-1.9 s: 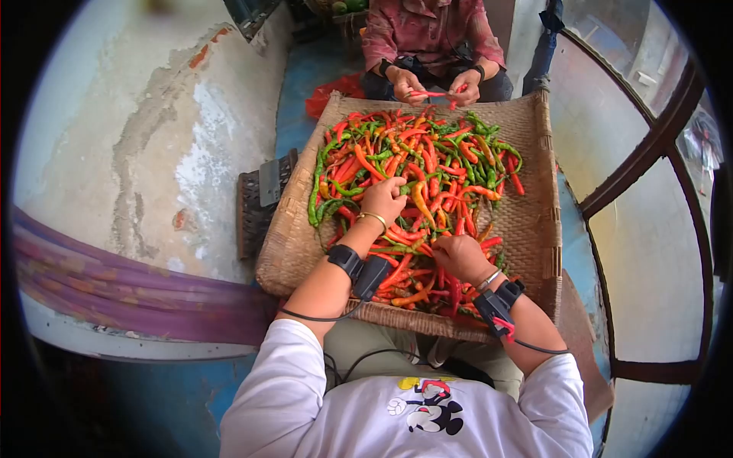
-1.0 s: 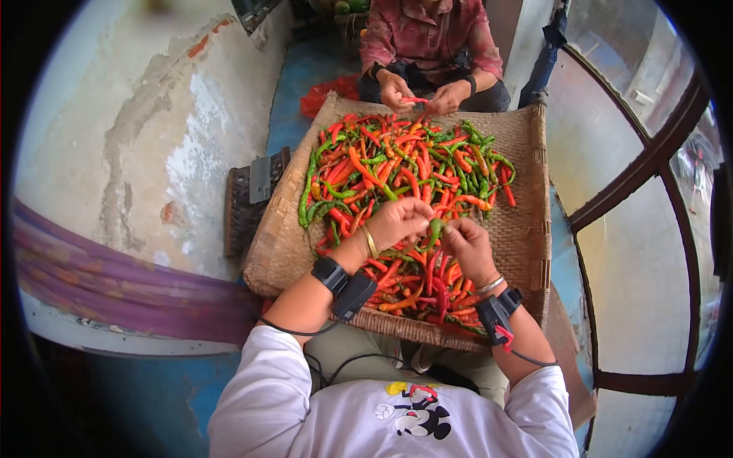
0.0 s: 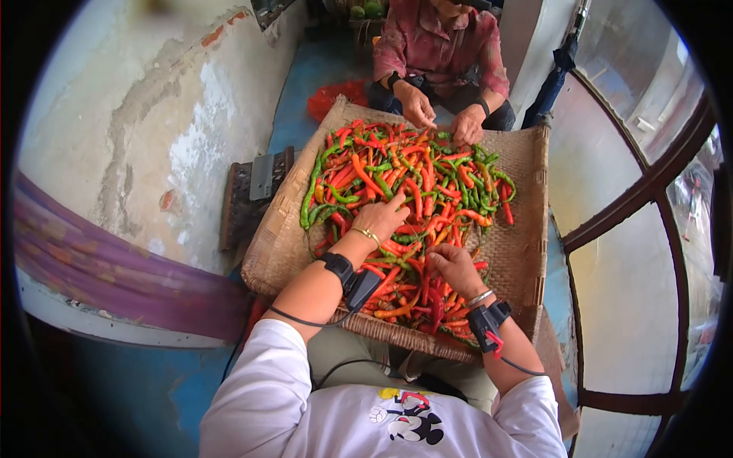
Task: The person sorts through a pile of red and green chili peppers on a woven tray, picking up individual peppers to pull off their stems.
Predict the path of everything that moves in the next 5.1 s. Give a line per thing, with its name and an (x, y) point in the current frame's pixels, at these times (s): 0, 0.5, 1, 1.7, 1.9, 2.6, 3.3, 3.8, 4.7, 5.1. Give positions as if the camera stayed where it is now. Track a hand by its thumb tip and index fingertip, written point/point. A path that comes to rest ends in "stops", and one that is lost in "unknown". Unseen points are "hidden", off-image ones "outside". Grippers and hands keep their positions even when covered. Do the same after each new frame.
left hand: (395, 221)/(401, 211) (428, 245)/(433, 236) (427, 250)/(431, 231) (448, 294)/(439, 288) (453, 291)/(455, 283) (437, 248)/(438, 230) (419, 261)/(418, 248) (412, 264)/(413, 257) (427, 222)/(426, 205) (430, 230)/(431, 217)
right hand: (432, 254)/(428, 254) (432, 249)/(440, 234) (462, 228)/(458, 235) (421, 267)/(415, 248) (422, 274)/(422, 257) (470, 225)/(463, 229) (445, 244)/(440, 240) (428, 266)/(425, 260) (422, 254)/(416, 264) (447, 238)/(437, 248)

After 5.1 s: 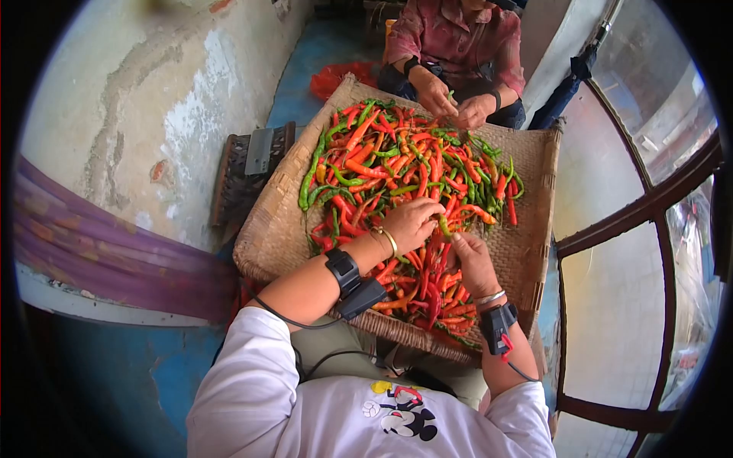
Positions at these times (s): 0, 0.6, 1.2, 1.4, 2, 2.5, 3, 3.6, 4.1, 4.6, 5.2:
straight light green chili pepper: hidden hidden hidden (411, 201) (408, 224) (400, 240) (388, 267) (417, 216) (422, 217) (429, 208) (410, 196)
left hand: (439, 224)/(440, 211) (435, 248)/(434, 236) (401, 202)/(402, 186) (406, 213)/(406, 193) (408, 233)/(402, 224) (383, 252)/(379, 237) (369, 283)/(364, 269) (400, 226)/(394, 218) (411, 231)/(410, 220) (416, 224)/(420, 219) (417, 206)/(419, 210)
right hand: (455, 234)/(444, 243) (470, 228)/(461, 228) (477, 226)/(468, 223) (460, 234)/(453, 233) (441, 247)/(437, 242) (399, 305)/(399, 294) (397, 332)/(398, 319) (407, 236)/(405, 231) (391, 265)/(389, 259) (420, 228)/(417, 232) (419, 227)/(415, 227)

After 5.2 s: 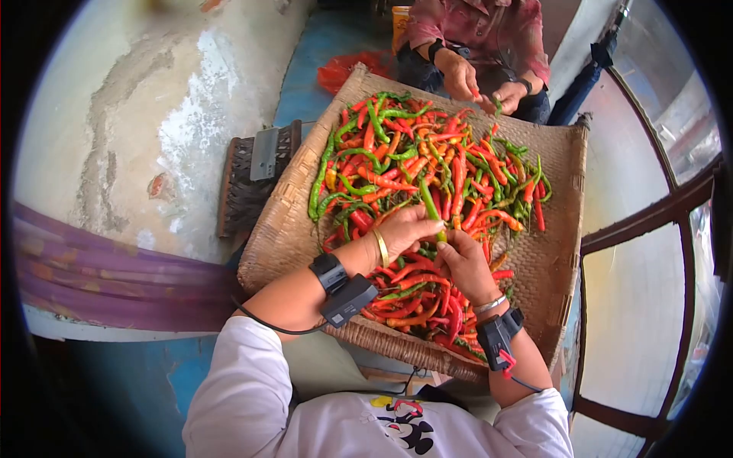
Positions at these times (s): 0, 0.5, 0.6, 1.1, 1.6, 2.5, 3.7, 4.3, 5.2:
straight light green chili pepper: (431, 208) (481, 185) (513, 167) (499, 183) stops
plump red-orange chili pepper: hidden hidden hidden (430, 240) (422, 220) (435, 224) hidden hidden hidden
red chili pepper: hidden hidden hidden hidden hidden hidden (444, 240) (450, 256) hidden
left hand: (439, 220)/(441, 223) (412, 192)/(423, 210) (422, 207)/(424, 211) (426, 245)/(420, 234) (422, 232)/(408, 225) (435, 214)/(429, 218) (445, 254)/(436, 261) (442, 271)/(437, 261) (391, 193)/(396, 171)
right hand: (441, 243)/(437, 242) (514, 209)/(511, 195) (535, 203)/(544, 187) (448, 243)/(442, 238) (442, 255)/(439, 246) (430, 252)/(435, 261) (453, 236)/(449, 243) (466, 230)/(461, 244) (487, 219)/(479, 216)

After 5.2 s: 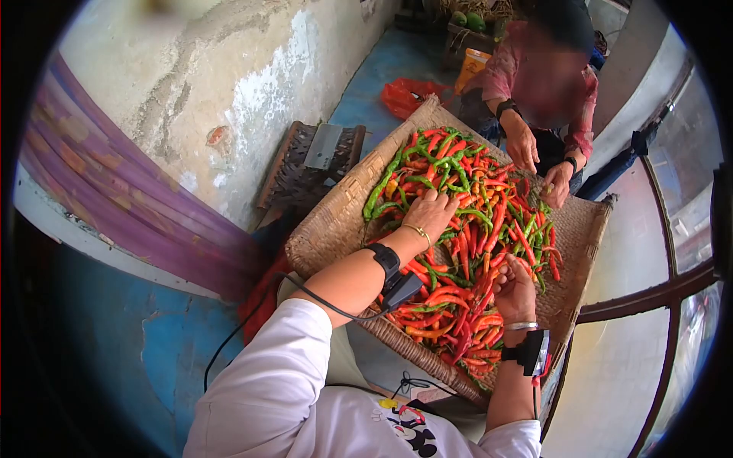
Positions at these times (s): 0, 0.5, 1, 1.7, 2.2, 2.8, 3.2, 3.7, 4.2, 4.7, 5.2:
tapered orange-red chili pepper: hidden hidden hidden (474, 247) (468, 250) (560, 229) hidden hidden hidden hidden hidden
long wavy green chili pepper: hidden hidden hidden hidden hidden hidden (463, 236) (491, 252) (489, 236) (471, 235) (474, 240)
left hand: (441, 217)/(451, 200) (458, 235)/(453, 227) (472, 264)/(459, 259) (479, 234)/(468, 243) (466, 221)/(467, 235) (465, 244)/(460, 232) (463, 257)/(449, 252) (474, 274)/(470, 265) (481, 260)/(478, 253) (477, 232)/(475, 236) (470, 226)/(476, 228)
right hand: (517, 259)/(510, 255) (507, 261)/(501, 258) (472, 270)/(465, 271) (472, 270)/(465, 269) (467, 272)/(465, 280) (558, 256)/(549, 252) (516, 261)/(511, 257) (483, 266)/(480, 268) (483, 263)/(475, 260) (467, 272)/(458, 280) (470, 271)/(460, 274)

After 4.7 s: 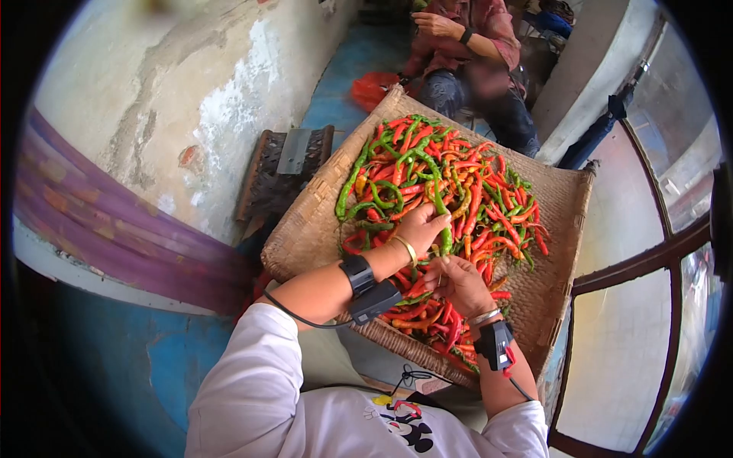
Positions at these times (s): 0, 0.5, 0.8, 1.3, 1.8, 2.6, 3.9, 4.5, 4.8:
long wavy green chili pepper: (443, 220) (447, 225) (450, 227) (510, 210) hidden hidden hidden hidden hidden
curved green chili pepper: hidden hidden hidden hidden hidden (433, 204) (428, 256) (438, 252) (457, 240)
left hand: (449, 216)/(449, 221) (441, 210)/(449, 212) (445, 217)/(455, 216) (449, 228)/(450, 225) (415, 192)/(413, 183) (425, 208)/(423, 197) (448, 226)/(441, 230) (450, 221)/(446, 226) (459, 246)/(458, 239)
right hand: (443, 258)/(435, 267) (447, 256)/(437, 261) (446, 258)/(437, 264) (502, 234)/(498, 239) (491, 240)/(484, 238) (468, 246)/(460, 243) (450, 255)/(441, 249) (452, 255)/(447, 264) (477, 242)/(466, 253)

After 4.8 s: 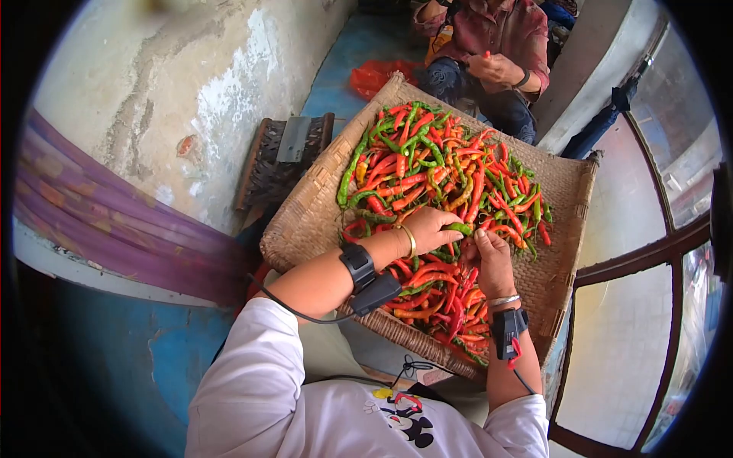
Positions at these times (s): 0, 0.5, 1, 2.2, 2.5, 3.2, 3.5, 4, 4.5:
curved green chili pepper: (459, 228) (465, 228) (564, 202) hidden hidden hidden hidden hidden hidden
left hand: (462, 234)/(461, 227) (467, 238)/(464, 244) (453, 215)/(453, 220) (422, 214)/(422, 207) (421, 218)/(417, 209) (424, 215)/(419, 208) (436, 227)/(432, 217) (445, 251)/(445, 238) (451, 252)/(449, 240)
right hand: (480, 230)/(469, 241) (485, 229)/(473, 238) (570, 225)/(559, 214) (443, 269)/(446, 259) unknown

